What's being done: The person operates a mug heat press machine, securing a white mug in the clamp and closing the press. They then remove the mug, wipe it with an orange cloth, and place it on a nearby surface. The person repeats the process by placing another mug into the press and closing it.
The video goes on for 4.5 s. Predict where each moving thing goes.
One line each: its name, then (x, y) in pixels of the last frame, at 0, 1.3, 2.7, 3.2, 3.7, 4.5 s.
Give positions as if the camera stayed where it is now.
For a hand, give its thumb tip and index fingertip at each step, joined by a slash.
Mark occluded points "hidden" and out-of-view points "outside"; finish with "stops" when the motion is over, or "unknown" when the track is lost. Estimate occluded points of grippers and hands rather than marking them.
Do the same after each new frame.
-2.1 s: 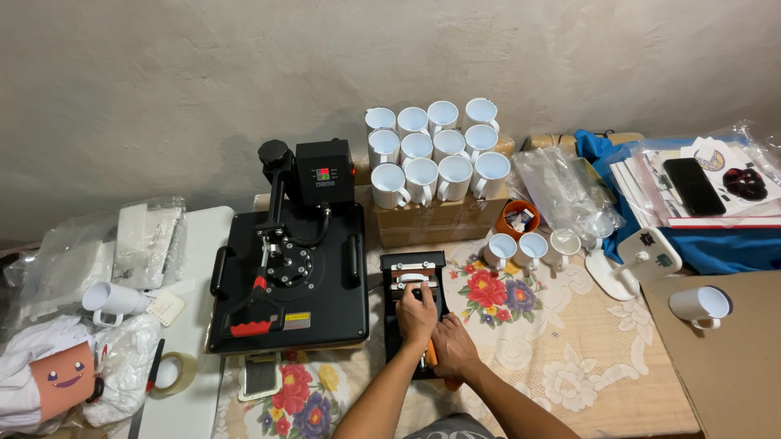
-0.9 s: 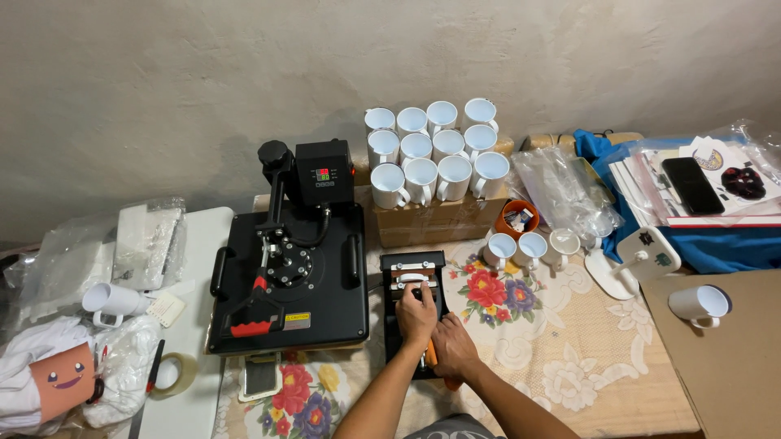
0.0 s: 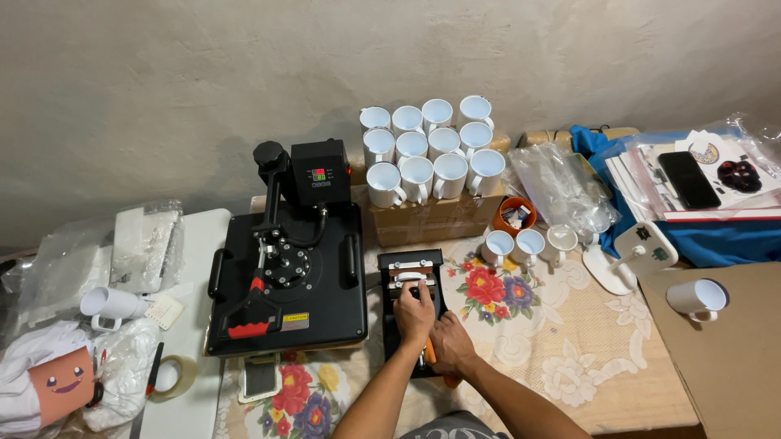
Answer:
orange cloth: (432, 352) (433, 354) (443, 346) (444, 344) (456, 287) (406, 282)
black-handled mug press lever: (415, 296) (415, 297) (413, 298) (422, 371) (424, 400) (423, 403)
left hand: (422, 280)/(422, 291) (422, 282)/(422, 294) (419, 277)/(413, 284) (439, 365)/(434, 390) (456, 435)/outside (466, 421)/(454, 426)
right hand: (437, 360)/(432, 340) (437, 363)/(434, 342) (450, 377)/(438, 334) (438, 371)/(435, 333) (449, 288)/(455, 264) (401, 294)/(412, 280)

